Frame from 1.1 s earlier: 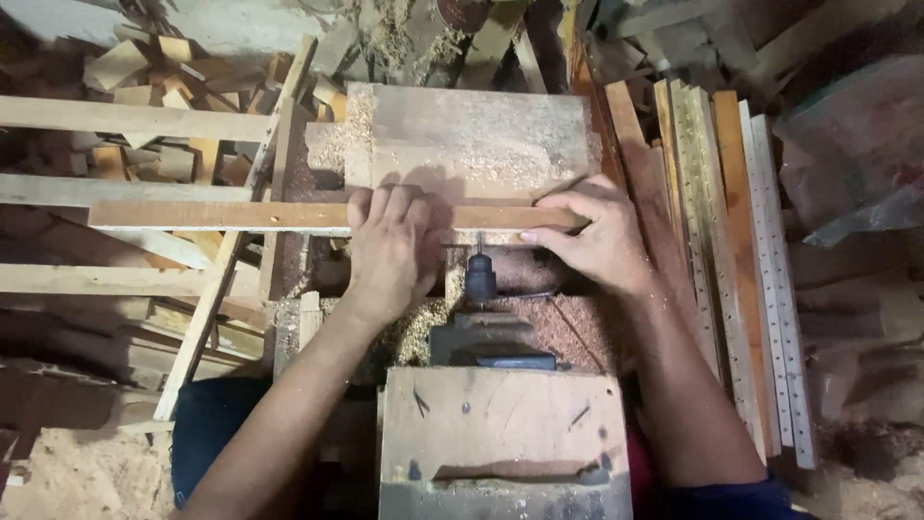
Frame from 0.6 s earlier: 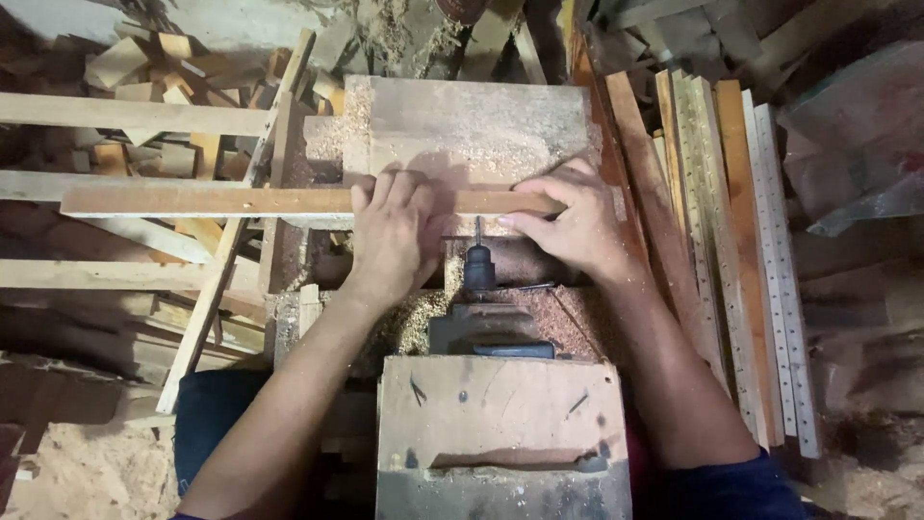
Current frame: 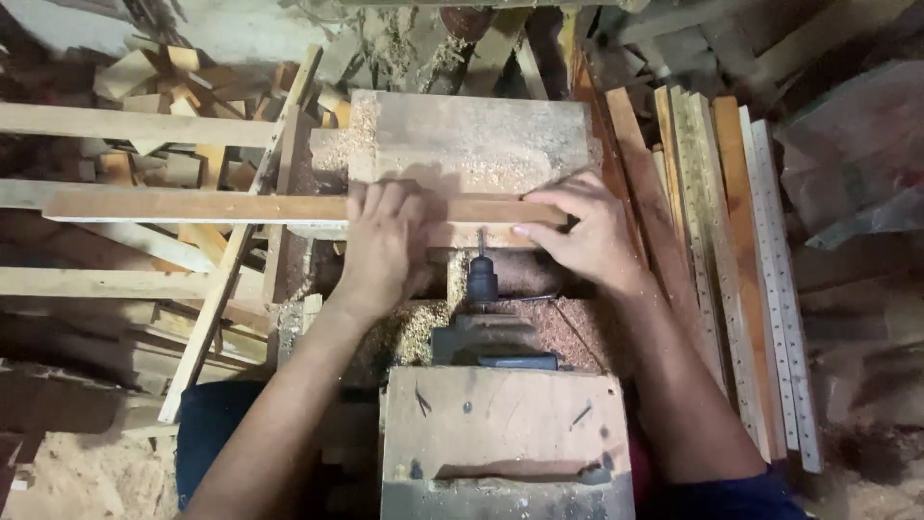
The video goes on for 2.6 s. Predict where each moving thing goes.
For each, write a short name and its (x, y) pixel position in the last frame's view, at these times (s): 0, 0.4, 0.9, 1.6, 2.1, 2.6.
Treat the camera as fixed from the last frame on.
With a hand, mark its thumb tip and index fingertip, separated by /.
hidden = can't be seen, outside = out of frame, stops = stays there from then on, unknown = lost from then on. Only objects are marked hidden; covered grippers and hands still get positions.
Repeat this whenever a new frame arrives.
long orange-brown wooden strip: (305, 209) (303, 216) (287, 213) (269, 211) (257, 218) (240, 218)
left hand: (423, 244)/(426, 220) (441, 236)/(438, 215) (433, 248)/(436, 222) (424, 249)/(426, 219) (443, 239)/(442, 217) (421, 241)/(426, 216)
right hand: (519, 229)/(525, 202) (519, 233)/(525, 207) (519, 231)/(522, 203) (519, 227)/(526, 198) (511, 234)/(508, 209) (509, 231)/(505, 206)

